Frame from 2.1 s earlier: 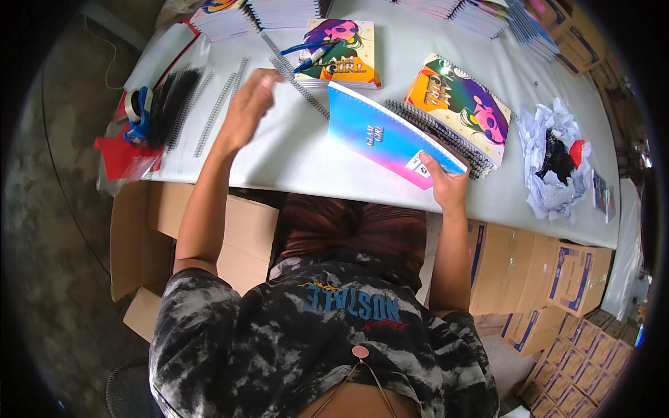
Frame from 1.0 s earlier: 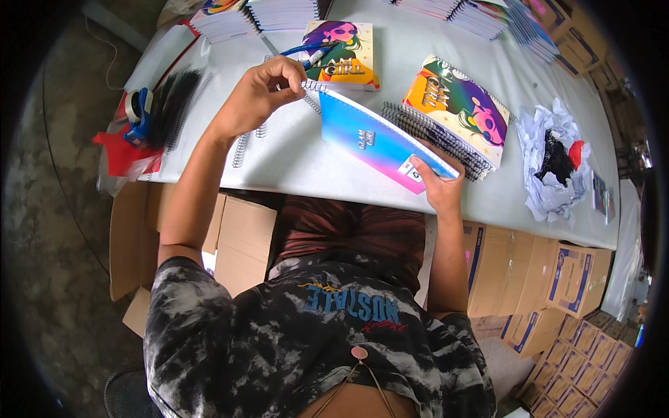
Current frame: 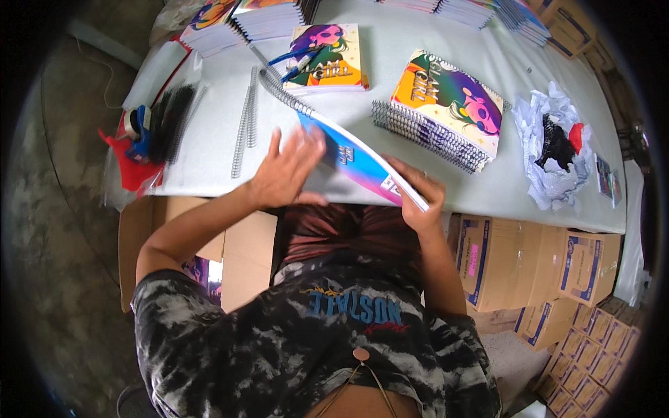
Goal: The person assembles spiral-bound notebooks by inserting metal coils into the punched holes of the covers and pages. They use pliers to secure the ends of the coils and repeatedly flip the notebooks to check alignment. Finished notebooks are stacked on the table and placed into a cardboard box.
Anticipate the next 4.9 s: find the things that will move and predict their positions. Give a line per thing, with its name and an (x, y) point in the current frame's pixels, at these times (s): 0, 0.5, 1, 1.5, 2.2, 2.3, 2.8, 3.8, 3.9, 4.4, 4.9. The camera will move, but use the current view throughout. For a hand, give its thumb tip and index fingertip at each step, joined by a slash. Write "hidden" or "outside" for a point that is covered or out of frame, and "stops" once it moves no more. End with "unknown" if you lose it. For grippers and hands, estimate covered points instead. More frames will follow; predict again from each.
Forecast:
Glam Girl notebook: (358, 160) (341, 188) (347, 181) (340, 168) (331, 148) (340, 157) (329, 138) (363, 170) (421, 117) (465, 99) (448, 97)
Glam Girl notebook: (325, 55) (325, 55) (325, 55) (325, 55) (325, 55) (325, 55) (325, 55) (325, 55) (325, 55) (325, 55) (342, 51)
black spiral coil: (274, 86) (271, 141) (259, 123) (277, 119) (297, 121) (298, 128) (327, 130) (391, 155) (441, 177) (438, 123) (437, 124)
left hand: (325, 191)/(321, 131) (318, 172)/(271, 105) (328, 214)/(320, 158) (340, 225)/(334, 151) (355, 235)/(359, 170) (354, 232)/(360, 171) (365, 237)/(361, 183) (340, 122)/(340, 92) (352, 89)/(329, 39) (415, 66)/(401, 57) (347, 77)/(348, 60)
right hand: (394, 180)/(392, 160) (364, 202)/(362, 183) (364, 196)/(361, 178) (361, 190)/(362, 168) (359, 184)/(359, 159) (356, 182)/(355, 155) (348, 184)/(355, 150) (384, 149)/(404, 143) (471, 131)/(498, 123) (487, 148)/(500, 142) (486, 150)/(504, 144)

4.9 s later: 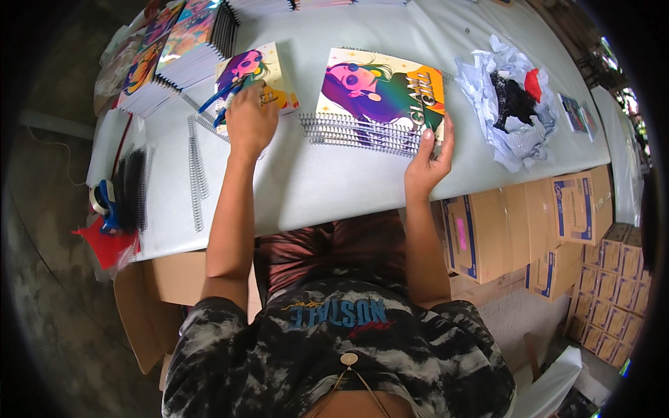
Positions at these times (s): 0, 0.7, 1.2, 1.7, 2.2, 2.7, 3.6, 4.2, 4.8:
Glam Girl notebook: (254, 82) (287, 89) (287, 184) (288, 173) (289, 172) (286, 170) (288, 173) (280, 186) (272, 222)
black spiral coil: (194, 188) (194, 188) (194, 188) (194, 191) (158, 175) (209, 158) (192, 160) (204, 165) (206, 197)
left hand: (268, 105)/(265, 86) (228, 162)/(214, 130) (260, 189)/(253, 175) (187, 160)/(180, 165) (155, 146)/(157, 145) (212, 148)/(224, 160) (213, 148)/(212, 145) (253, 172)/(218, 129) (259, 226)/(199, 178)
right hand: (429, 131)/(447, 118) (355, 118)/(347, 94) (342, 185)/(347, 169) (345, 167)/(341, 146) (343, 166)/(337, 146) (339, 165)/(333, 145) (336, 170)/(329, 150) (329, 184)/(315, 168) (307, 224)/(296, 207)

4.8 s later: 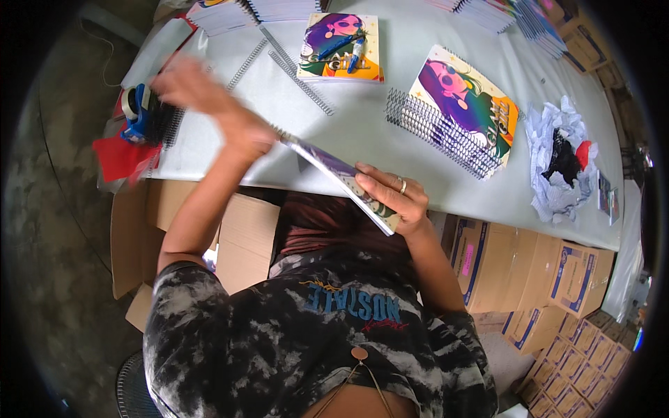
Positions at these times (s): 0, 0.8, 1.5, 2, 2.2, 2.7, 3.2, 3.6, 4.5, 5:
Glam Girl notebook: (345, 180) (351, 180) (339, 164) (346, 166) (334, 128) (355, 194) (355, 199) (497, 78) (467, 98) (467, 98)
Glam Girl notebook: (340, 47) (340, 47) (340, 47) (340, 47) (340, 47) (340, 47) (340, 47) (340, 47) (351, 43) (338, 5)
black spiral coil: (274, 130) (281, 125) (282, 117) (306, 126) (337, 114) (390, 153) (402, 175) (442, 128) (484, 74) (484, 74)
left hand: (314, 180)/(272, 107) (322, 214)/(297, 146) (356, 213)/(332, 125) (359, 230)/(356, 146) (370, 244)/(372, 167) (339, 138)/(347, 129) (353, 145)/(356, 137) (437, 24)/(416, 6) (352, 85)/(358, 66) outside
right hand: (366, 196)/(366, 174) (363, 191)/(364, 168) (356, 180)/(352, 158) (348, 176)/(346, 145) (352, 175)/(360, 137) (364, 149)/(366, 150) (366, 159)/(373, 150) (558, 174)/(551, 146) (503, 154)/(521, 150) (433, 135)/(451, 114)

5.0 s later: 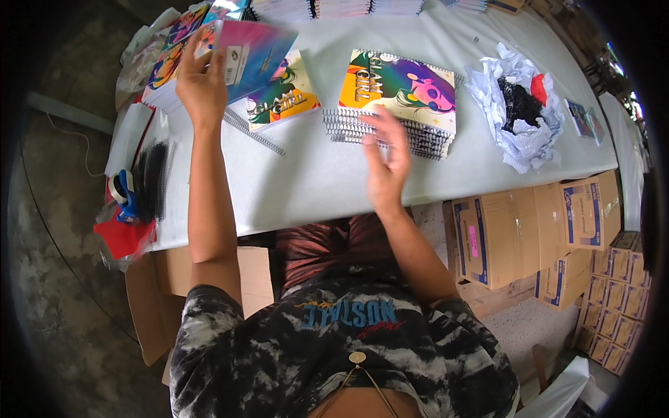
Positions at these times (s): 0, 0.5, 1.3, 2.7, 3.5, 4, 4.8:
Glam Girl notebook: (251, 57) (276, 148) (329, 178) (331, 171) (323, 189) (320, 193) (311, 196)
black spiral coil: (203, 142) (203, 142) (206, 119) (255, 144) (233, 167) (250, 164) (227, 160)
left hand: (225, 51)/(205, 37) (243, 155)/(165, 131) (204, 123)/(198, 119) (264, 148)/(270, 124) (271, 181)/(211, 128) (307, 233)/(275, 179) (317, 232)/(283, 169)
right hand: (367, 138)/(380, 112) (326, 149)/(320, 139) (370, 179)/(364, 161) (373, 181)/(360, 165) (350, 202)/(343, 181) (342, 208)/(338, 189) (334, 208)/(327, 187)

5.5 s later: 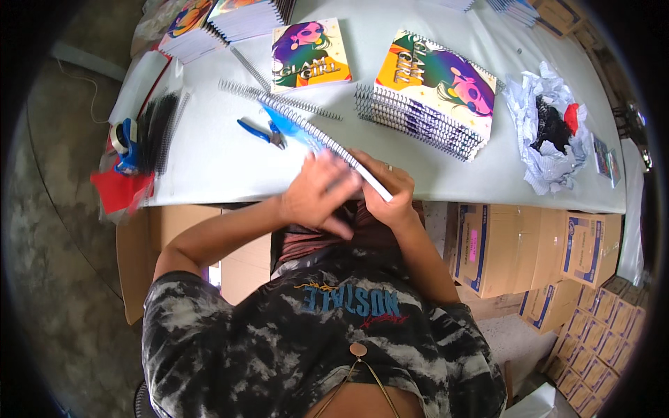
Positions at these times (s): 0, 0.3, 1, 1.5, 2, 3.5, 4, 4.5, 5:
Glam Girl notebook: (319, 144) (316, 137) (328, 208) (362, 211) (362, 195) (371, 188) (414, 157) (447, 79) (443, 80)
Glam Girl notebook: (309, 53) (309, 53) (309, 53) (309, 53) (309, 53) (309, 53) (309, 53) (309, 53) (294, 27)
black spiral coil: (287, 113) (298, 120) (354, 166) (375, 176) (388, 170) (397, 175) (459, 193) (423, 106) (424, 105)
left hand: (344, 222)/(338, 159) (353, 233)/(356, 171) (296, 188)/(296, 164) (343, 174)/(346, 166) (353, 162)/(354, 158) (365, 168)/(367, 161) (365, 136)/(361, 95) (372, 62)/(359, 56) (279, 48)/(281, 41)
right hand: (352, 178)/(349, 154) (348, 179)/(344, 152) (312, 202)/(306, 150) (340, 180)/(343, 139) (366, 164)/(373, 155) (385, 179)/(389, 164) (483, 162)/(488, 148) (475, 127)/(508, 122) (446, 138)/(481, 120)

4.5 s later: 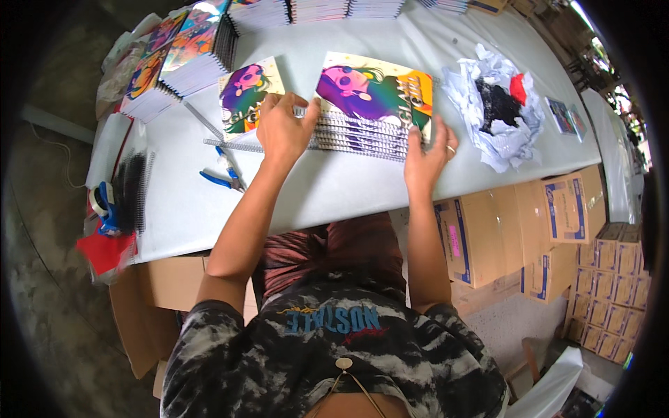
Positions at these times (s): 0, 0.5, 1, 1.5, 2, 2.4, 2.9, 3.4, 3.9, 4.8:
Glam Girl notebook: (251, 94) (229, 79) (276, 210) (311, 179) (314, 167) (315, 171) (303, 178) (299, 182) (277, 206) (275, 195)
black spiral coil: (240, 146) (240, 146) (240, 146) (243, 148) (226, 156) (212, 154) (222, 153) (226, 158) (186, 170) (209, 172)
left hand: (303, 95)/(292, 93) (219, 102)/(221, 95) (261, 209)/(235, 175) (261, 167)/(268, 144) (228, 143)/(235, 157) (233, 139)/(234, 143) (239, 160)/(242, 141) (237, 168)/(238, 145) (246, 201)/(175, 150) (220, 179)/(222, 162)
right hand: (414, 130)/(445, 115) (378, 150)/(407, 122) (345, 193)/(319, 176) (351, 192)/(348, 177) (358, 175)/(354, 155) (358, 178)/(354, 161) (349, 181)/(340, 165) (344, 189)/(332, 173) (316, 218)/(308, 200) (324, 196)/(313, 181)

